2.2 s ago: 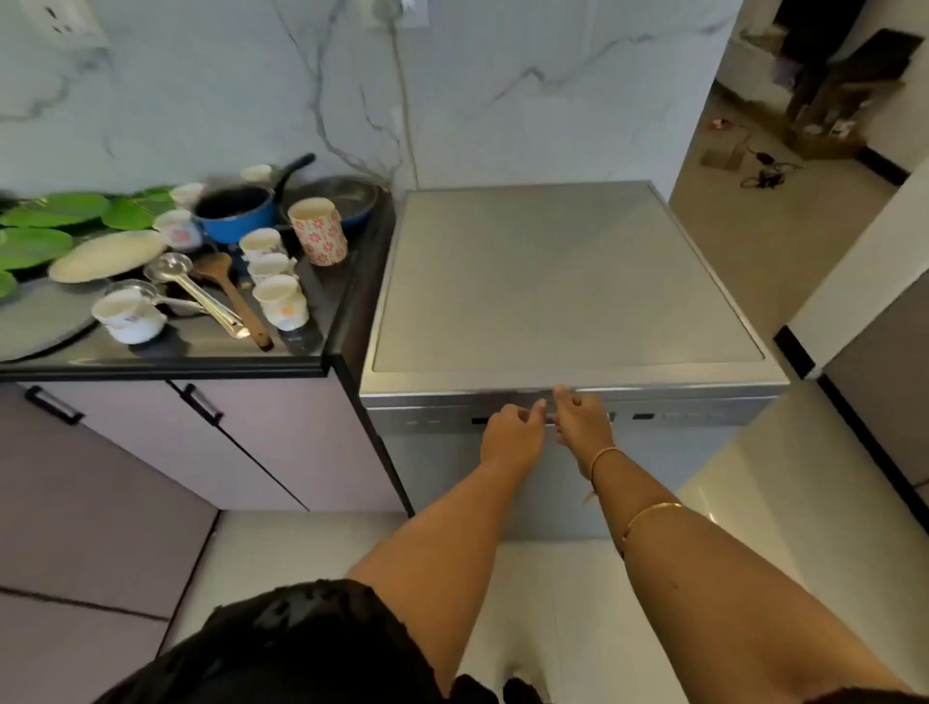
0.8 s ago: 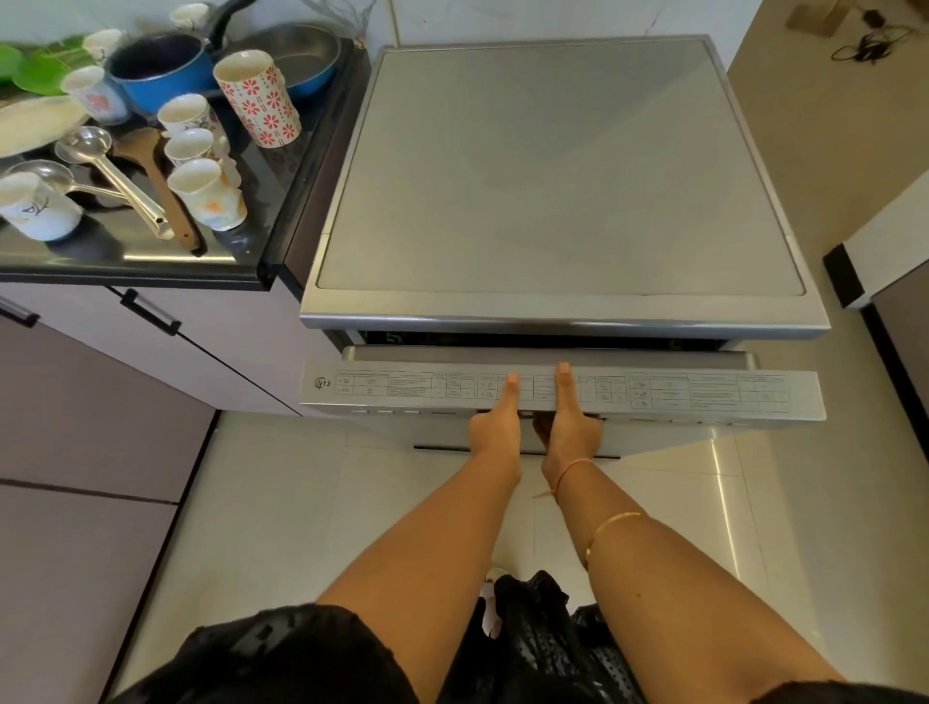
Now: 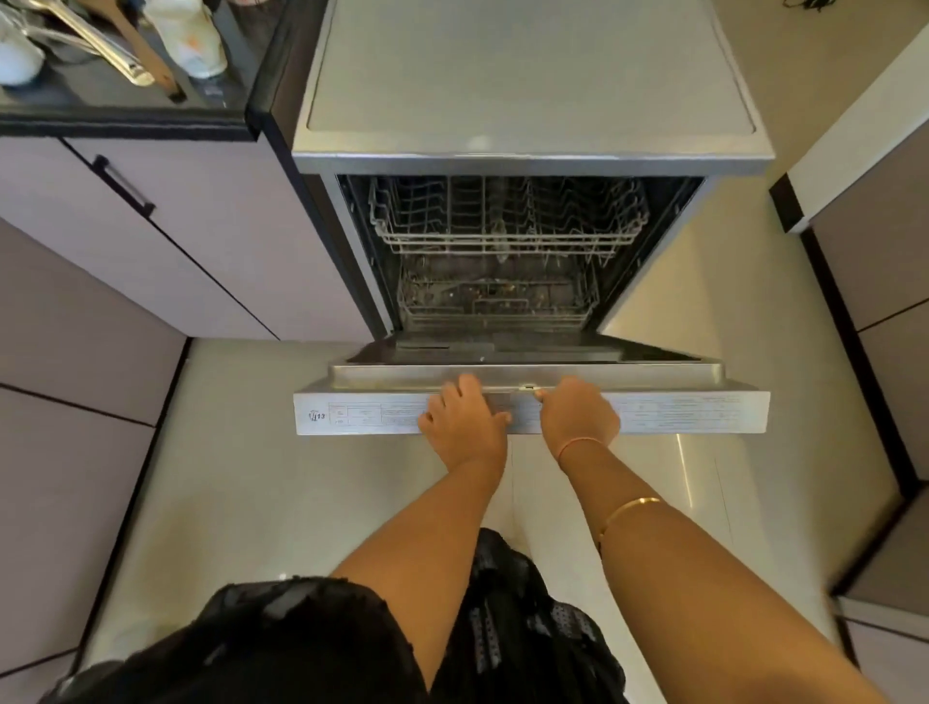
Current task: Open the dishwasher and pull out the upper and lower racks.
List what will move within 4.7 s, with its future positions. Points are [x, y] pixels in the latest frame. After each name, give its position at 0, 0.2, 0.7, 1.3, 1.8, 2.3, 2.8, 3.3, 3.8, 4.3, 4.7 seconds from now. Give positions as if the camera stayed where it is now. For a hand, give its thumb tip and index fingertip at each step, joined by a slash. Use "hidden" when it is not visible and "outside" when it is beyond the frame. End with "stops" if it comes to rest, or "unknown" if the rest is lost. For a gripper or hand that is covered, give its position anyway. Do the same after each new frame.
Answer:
stainless steel dishwasher door: [530, 380] [524, 409] [505, 444] [501, 483] [499, 465] stops
upper wire dishwasher rack: [505, 215] [505, 215] [505, 215] [505, 215] [505, 215] [505, 215] [503, 190] [505, 214] [511, 277] [510, 354] [512, 357]
left hand: [508, 406]/[476, 389] [509, 464]/[494, 378] [510, 570]/[485, 551] [484, 589]/[482, 575] [492, 556]/[490, 538] [479, 385]/[479, 344] [487, 267]/[472, 222] [481, 301]/[473, 259] [482, 410]/[476, 377] [488, 521]/[475, 505] [484, 519]/[475, 479]
right hand: [543, 385]/[559, 392] [534, 440]/[553, 377] [531, 558]/[525, 539] [515, 581]/[510, 559] [498, 569]/[506, 534] [496, 388]/[493, 344] [508, 274]/[518, 219] [518, 304]/[518, 259] [530, 406]/[523, 377] [546, 513]/[535, 513] [529, 501]/[523, 497]

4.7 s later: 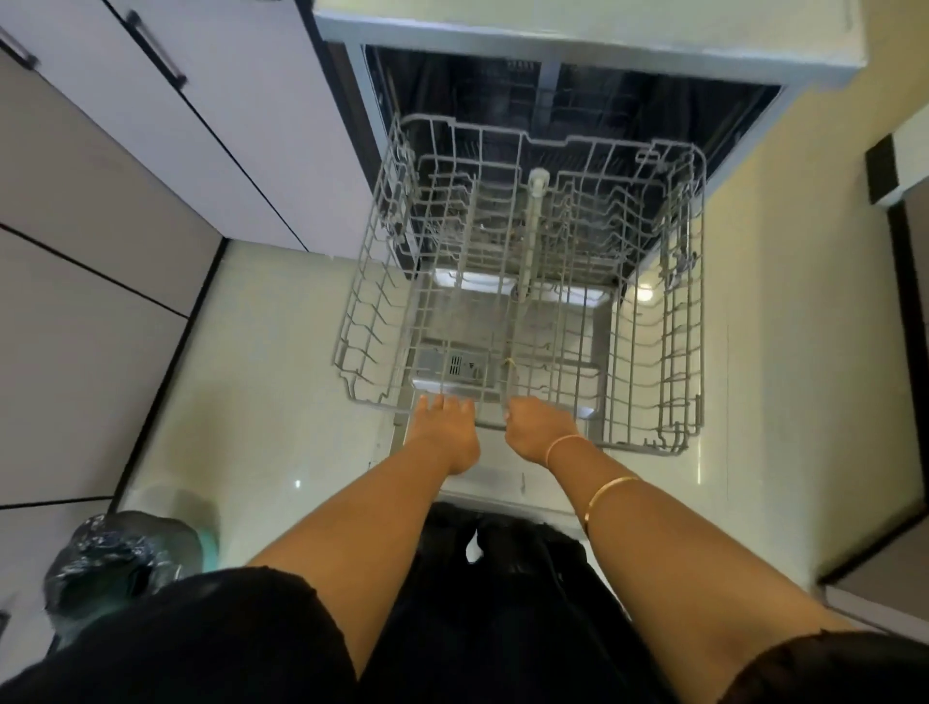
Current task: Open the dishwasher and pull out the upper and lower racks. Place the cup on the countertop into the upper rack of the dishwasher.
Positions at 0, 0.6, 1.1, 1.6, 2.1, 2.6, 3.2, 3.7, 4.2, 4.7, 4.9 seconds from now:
upper wire dishwasher rack: [525, 283] [485, 255] stops
small cream cup with orange print: hidden outside outside outside outside outside outside [328, 121] [410, 331] [421, 353] [431, 353]
small white cup with floral band: hidden outside outside outside outside outside outside [282, 25] [394, 220] [417, 267] [427, 278]
left hand: [465, 425]/[463, 390] [297, 252]/[294, 202] [13, 60]/[21, 1] outside outside outside outside [273, 45]/[304, 8] [379, 237]/[404, 202] [402, 287]/[431, 246] [411, 296]/[440, 258]
right hand: [512, 416]/[508, 414] [321, 229]/[332, 220] [67, 35]/[101, 30] outside outside outside outside [306, 93]/[372, 133] [386, 323]/[437, 347] [406, 363]/[443, 363] [417, 359]/[455, 361]

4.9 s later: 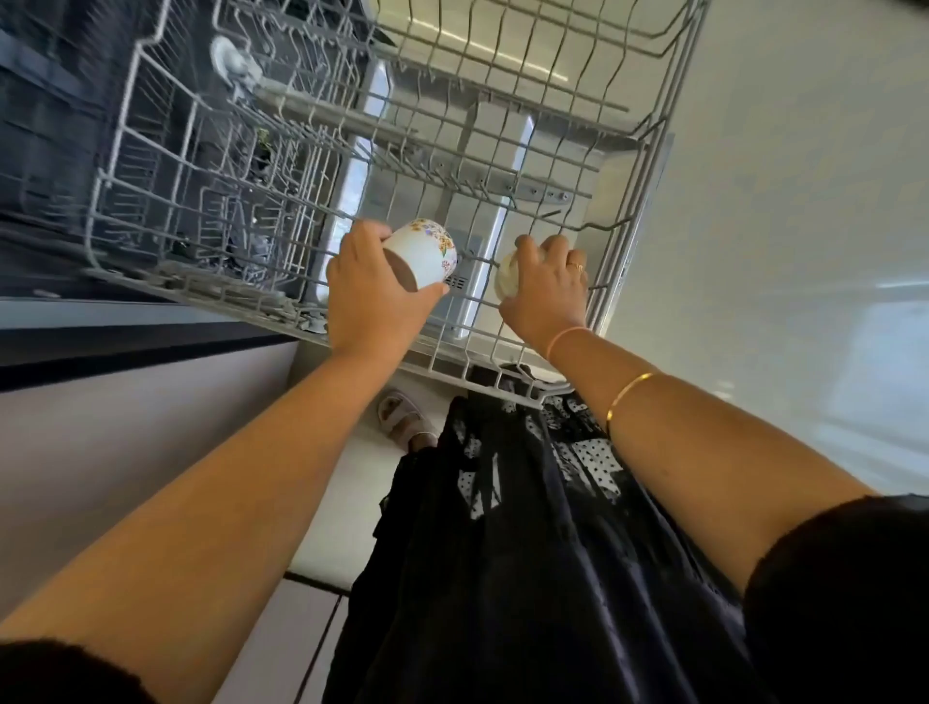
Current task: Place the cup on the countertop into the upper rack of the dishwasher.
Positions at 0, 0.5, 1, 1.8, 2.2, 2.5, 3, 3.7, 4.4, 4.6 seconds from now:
small cream cup with orange print: [509, 276] [528, 254] [531, 254] [549, 247] stops
small white cup with floral band: [420, 254] [444, 255] [469, 240] [437, 244] stops
white teacup with branch pattern: outside outside outside outside outside outside outside outside outside [149, 298]
left hand: [445, 284]/[386, 230] [458, 280]/[425, 205] [459, 266]/[466, 203] [391, 274]/[336, 183] outside outside outside outside outside [223, 329]/[34, 236]
right hand: [513, 298]/[523, 245] [521, 276]/[541, 214] [514, 287]/[537, 209] [440, 286]/[422, 197] outside outside outside outside unknown

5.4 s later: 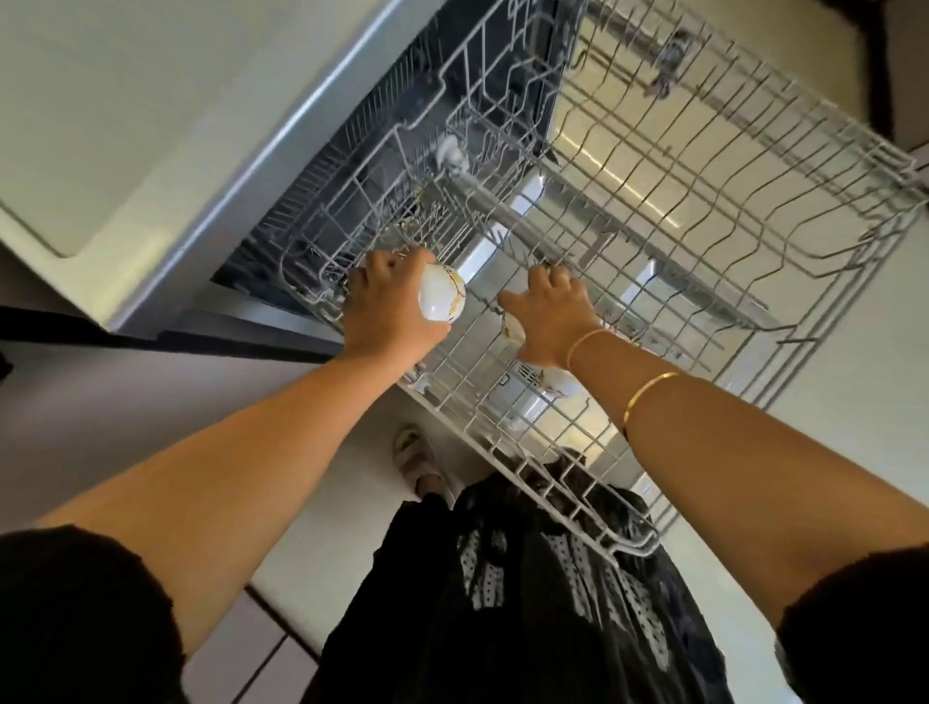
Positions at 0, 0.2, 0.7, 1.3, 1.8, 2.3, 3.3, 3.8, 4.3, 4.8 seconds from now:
small white cup with dark flower print: [515, 328] [517, 323] [518, 316] [521, 309] [523, 309] [513, 310] [525, 321] stops
white teacup with branch pattern: [438, 293] [456, 288] [483, 287] [494, 276] [490, 273] [483, 272] [484, 280] stops
left hand: [442, 324]/[426, 263] [453, 320]/[437, 249] [475, 314]/[479, 248] [487, 309]/[498, 240] [475, 307]/[493, 241] [469, 306]/[487, 236] [461, 314]/[469, 217] [346, 346]/[325, 257] outside outside
right hand: [519, 346]/[499, 292] [520, 349]/[507, 293] [515, 340]/[523, 293] [508, 327]/[537, 284] [503, 328]/[535, 289] [505, 332]/[524, 290] [504, 353]/[530, 268] [401, 317]/[383, 251] outside outside

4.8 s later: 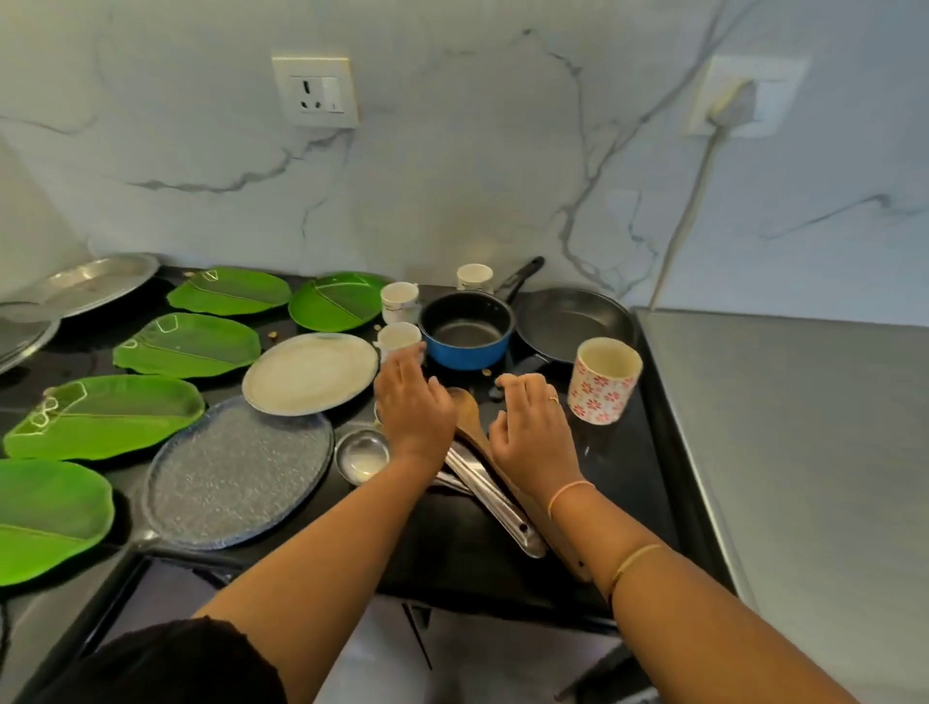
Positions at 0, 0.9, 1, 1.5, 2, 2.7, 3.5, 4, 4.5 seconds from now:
white teacup with pink flower: [399, 343] [402, 344] [397, 334] [369, 292] [489, 301] outside outside outside outside
white teacup with branch pattern: [401, 302] [394, 299] [396, 299] [389, 273] [542, 262] outside outside outside outside
left hand: [430, 381]/[418, 349] [410, 348]/[392, 344] [406, 339]/[387, 337] [378, 296]/[363, 302] [506, 285]/[474, 282] outside outside outside outside
right hand: [505, 421]/[503, 391] [409, 298]/[408, 287] [412, 296]/[409, 295] [399, 281]/[404, 281] [565, 255]/[567, 268] outside outside outside outside

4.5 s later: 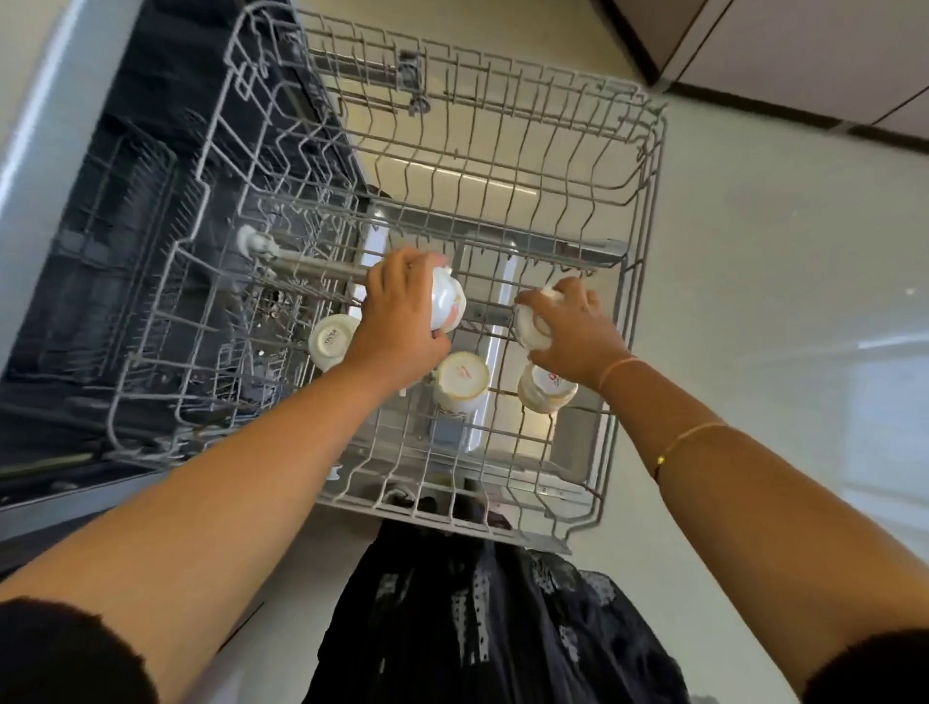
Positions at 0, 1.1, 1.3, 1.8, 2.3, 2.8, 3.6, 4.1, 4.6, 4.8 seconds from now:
white teacup with pink flower: [443, 300] [503, 327] stops
left hand: [436, 326]/[437, 260] [503, 363]/[501, 282] [505, 365]/[489, 276] [330, 322]/[314, 248] unknown
right hand: [527, 346]/[520, 290] [521, 348]/[532, 278] [512, 339]/[538, 270] [356, 329]/[351, 266] unknown

